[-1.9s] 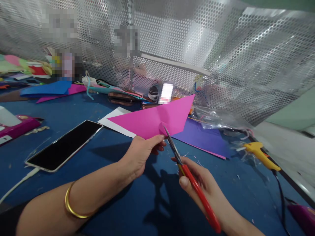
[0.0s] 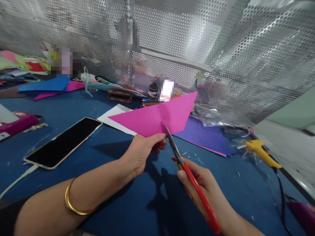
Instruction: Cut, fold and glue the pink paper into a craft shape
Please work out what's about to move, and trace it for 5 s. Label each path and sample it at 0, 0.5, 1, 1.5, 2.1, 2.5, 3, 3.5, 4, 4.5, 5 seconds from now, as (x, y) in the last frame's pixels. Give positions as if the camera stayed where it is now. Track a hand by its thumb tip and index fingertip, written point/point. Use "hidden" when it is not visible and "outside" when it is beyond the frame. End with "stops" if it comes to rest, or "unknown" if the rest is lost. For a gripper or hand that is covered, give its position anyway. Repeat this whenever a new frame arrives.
left hand: (167, 134)/(166, 140) (167, 134)/(167, 138) (160, 125)/(156, 126) (161, 126)/(157, 128) stops
right hand: (175, 169)/(173, 175) (176, 168)/(171, 171) (175, 168)/(169, 170) (173, 171)/(171, 175) (173, 172)/(172, 175) (173, 172)/(172, 180) (171, 171)/(168, 173) (171, 172)/(168, 175) (172, 172)/(170, 178) (174, 171)/(170, 176) (172, 171)/(169, 174)

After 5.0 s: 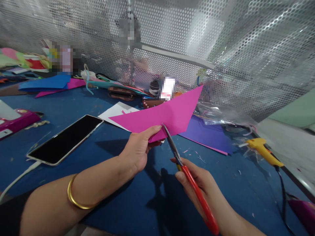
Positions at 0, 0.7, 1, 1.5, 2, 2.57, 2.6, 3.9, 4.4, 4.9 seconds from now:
red and yellow scissors: (187, 174) (188, 176) (189, 176) (188, 176) (188, 176) (188, 175) (188, 175) (188, 175) (191, 176) (229, 178)
right hand: (173, 168)/(170, 171) (177, 169)/(168, 165) (182, 169)/(170, 162) (177, 170)/(169, 164) (176, 168)/(169, 164) (176, 168)/(169, 171) (176, 167)/(169, 172) (176, 169)/(169, 173) (178, 174)/(172, 171) (220, 177)/(219, 163)

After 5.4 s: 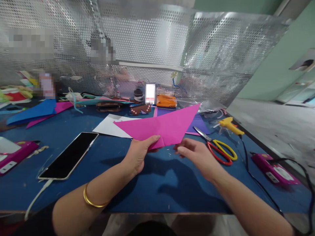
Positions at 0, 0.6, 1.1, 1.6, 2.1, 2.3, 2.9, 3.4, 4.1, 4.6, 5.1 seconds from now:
folded pink paper: (160, 128) (165, 132) (165, 131) (163, 132) (161, 132) (162, 132) (155, 128) (147, 123) (145, 122) (150, 122) (152, 126)
red and yellow scissors: (217, 146) (217, 146) (217, 146) (217, 146) (217, 146) (217, 146) (214, 145) (202, 166) (183, 170) (182, 171) (172, 167)
left hand: (161, 135)/(157, 134) (167, 139)/(164, 136) (166, 138)/(162, 134) (167, 139)/(163, 136) (166, 140)/(163, 134) (165, 140)/(160, 133) (160, 134)/(153, 130) (153, 129)/(149, 128) (151, 128)/(146, 128) (154, 130)/(151, 130) (156, 135)/(152, 133)
right hand: (178, 145)/(175, 143) (170, 140)/(171, 142) (171, 139)/(169, 139) (171, 140)/(169, 140) (170, 141)/(170, 145) (170, 139)/(168, 148) (217, 150)/(213, 143) (193, 169)/(186, 155) (175, 170)/(167, 159) (170, 169)/(165, 161) (164, 164)/(161, 160)

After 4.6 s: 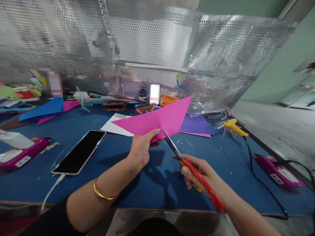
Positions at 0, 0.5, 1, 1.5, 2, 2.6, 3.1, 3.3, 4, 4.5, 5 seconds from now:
folded pink paper: (157, 121) (159, 125) (161, 127) (161, 126) stops
red and yellow scissors: (190, 168) (180, 164) (179, 164) (179, 163) (179, 163) (178, 162) (178, 162) (178, 162) (178, 162) (182, 163) (181, 163)
right hand: (178, 166)/(171, 159) (173, 161)/(167, 158) (174, 161)/(168, 156) (172, 161)/(167, 159) (172, 160)/(167, 158) (172, 160)/(167, 159) (172, 161)/(168, 161) (172, 161)/(168, 161) (173, 161)/(168, 157) (182, 159)/(168, 155) (186, 161)/(168, 154)

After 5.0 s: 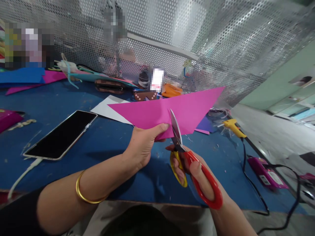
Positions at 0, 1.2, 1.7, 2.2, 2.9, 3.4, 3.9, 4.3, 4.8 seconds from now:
folded pink paper: (166, 113) (166, 117) (166, 117) (166, 117) (166, 117) (156, 111) (166, 117) (167, 122) (173, 131)
red and yellow scissors: (188, 161) (185, 160) (184, 160) (185, 161) (185, 161) (203, 170) (215, 140) (220, 143) (220, 143)
left hand: (171, 123)/(162, 118) (171, 125)/(165, 124) (171, 125)/(164, 121) (172, 125)/(164, 122) (171, 125)/(165, 124) (160, 118)/(155, 117) (166, 125)/(163, 123) (170, 130)/(164, 128) (177, 141)/(171, 136)
right hand: (194, 159)/(168, 148) (180, 160)/(170, 158) (179, 160)/(169, 156) (179, 161)/(170, 157) (179, 161)/(169, 158) (192, 177)/(186, 158) (214, 140)/(215, 140) (179, 137)/(174, 133) (184, 147)/(176, 143)

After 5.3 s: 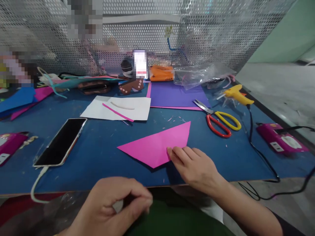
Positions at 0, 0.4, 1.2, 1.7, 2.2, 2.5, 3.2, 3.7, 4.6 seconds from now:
folded pink paper: (158, 145) (162, 143) (169, 140) stops
left hand: (150, 191)/(148, 202) (162, 174)/(169, 159) (166, 149)/(167, 153) (167, 150)/(168, 153) (168, 148)/(169, 152) (169, 148)/(168, 152) (170, 144)/(168, 150) (171, 150)/(169, 152) (171, 150)/(169, 152)
right hand: (178, 159)/(168, 150) (182, 161)/(174, 155) (177, 162)/(173, 156) (173, 157)/(172, 157) (176, 152)/(176, 159) (177, 152)/(178, 160) (177, 152)/(177, 159) (188, 149)/(184, 152) (179, 154)/(178, 157)

